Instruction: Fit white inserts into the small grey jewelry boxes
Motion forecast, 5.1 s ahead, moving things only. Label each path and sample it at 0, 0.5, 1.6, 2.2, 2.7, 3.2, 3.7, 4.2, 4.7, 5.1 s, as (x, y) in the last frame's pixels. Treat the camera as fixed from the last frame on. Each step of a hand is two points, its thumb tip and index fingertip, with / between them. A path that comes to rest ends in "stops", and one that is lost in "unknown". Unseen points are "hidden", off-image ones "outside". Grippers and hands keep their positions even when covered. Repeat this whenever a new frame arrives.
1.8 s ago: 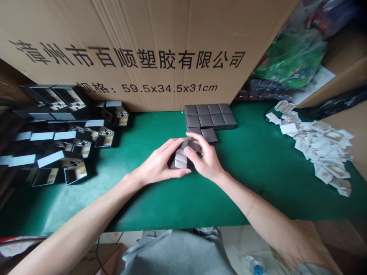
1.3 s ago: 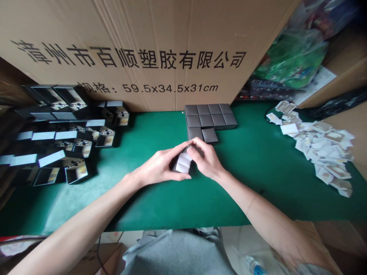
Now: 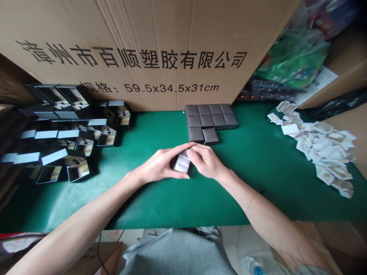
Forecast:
left hand: (187, 179)/(192, 143) (187, 177)/(191, 142) (188, 172)/(189, 142) stops
right hand: (187, 151)/(184, 158) (184, 157)/(181, 154) (179, 164)/(180, 154) (179, 165)/(180, 153) (178, 164)/(180, 151) (177, 163)/(179, 150) (177, 166)/(179, 150) stops

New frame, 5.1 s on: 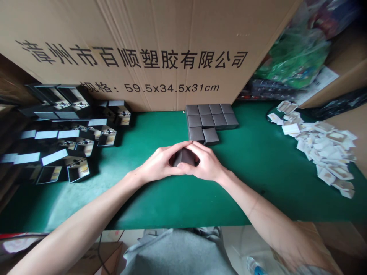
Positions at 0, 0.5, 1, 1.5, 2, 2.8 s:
small grey jewelry box: (184, 157) (184, 157) (184, 156) (198, 139) (238, 125) (223, 132)
left hand: (189, 172)/(190, 142) (189, 171)/(192, 141) (189, 171)/(189, 139) (186, 160)/(187, 136) (183, 158)/(189, 149) (182, 156)/(187, 152)
right hand: (178, 167)/(179, 151) (179, 164)/(180, 150) (178, 169)/(182, 148) (194, 149)/(203, 131) (231, 126)/(237, 115) (219, 137)/(219, 125)

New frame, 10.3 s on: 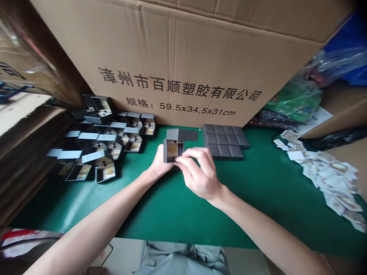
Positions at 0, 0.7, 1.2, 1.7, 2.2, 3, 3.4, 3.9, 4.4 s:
small white notched insert: (280, 144) (280, 144) (280, 144) (279, 141) (271, 140) (270, 147) stops
right hand: (178, 163)/(175, 161) (242, 161)/(238, 158) (277, 146)/(284, 141) (275, 143)/(281, 140) (268, 141)/(272, 140) (277, 143)/(275, 145) (282, 142)/(281, 141) (277, 144)/(277, 146) (277, 145)/(277, 143)

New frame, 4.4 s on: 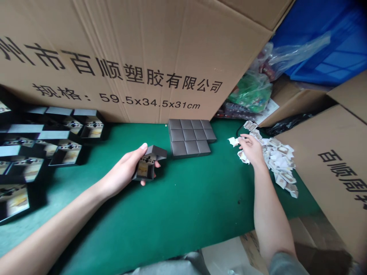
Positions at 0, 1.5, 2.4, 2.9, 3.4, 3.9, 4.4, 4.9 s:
small grey jewelry box: (148, 163) (144, 158) (135, 151) (134, 152) (132, 152) (126, 153) (128, 154) (133, 154)
white square pad insert: hidden (175, 144) (151, 178) stops
white tabbed insert: hidden (189, 180) (193, 175) (186, 182) (145, 174) (147, 170) (152, 171) (157, 162)
left hand: (150, 145)/(160, 156) (139, 138)/(155, 146) (124, 132)/(143, 140) (123, 132)/(143, 140) (122, 131)/(141, 142) (112, 129)/(139, 140) (113, 142)/(138, 144) (116, 140)/(142, 141)
right hand: (239, 138)/(240, 136) (181, 145)/(177, 127) (197, 178)/(195, 163) (195, 182)/(197, 186) (155, 181)/(153, 176) (156, 170)/(156, 166) (161, 168)/(160, 153) (165, 162)/(170, 146)

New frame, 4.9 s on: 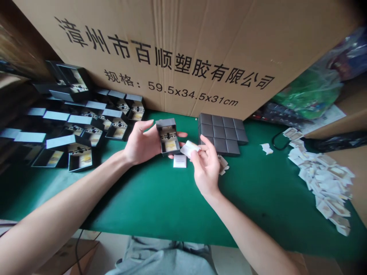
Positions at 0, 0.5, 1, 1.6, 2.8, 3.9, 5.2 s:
small grey jewelry box: (168, 137) (171, 142) (182, 145) (184, 146) (182, 147) (179, 148) (182, 150)
white tabbed insert: (190, 149) (194, 147) (191, 148) (184, 151) (181, 149) stops
left hand: (157, 122)/(177, 127) (175, 148)/(177, 132) (184, 161)/(190, 134) (187, 156)/(191, 133) (185, 153)/(189, 135) (180, 152)/(188, 137) (181, 153)/(190, 138)
right hand: (194, 151)/(201, 137) (198, 153)/(205, 140) (196, 155)/(206, 143) (192, 155)/(192, 144) (189, 156)/(191, 141) (185, 161)/(179, 145) (186, 163)/(182, 143)

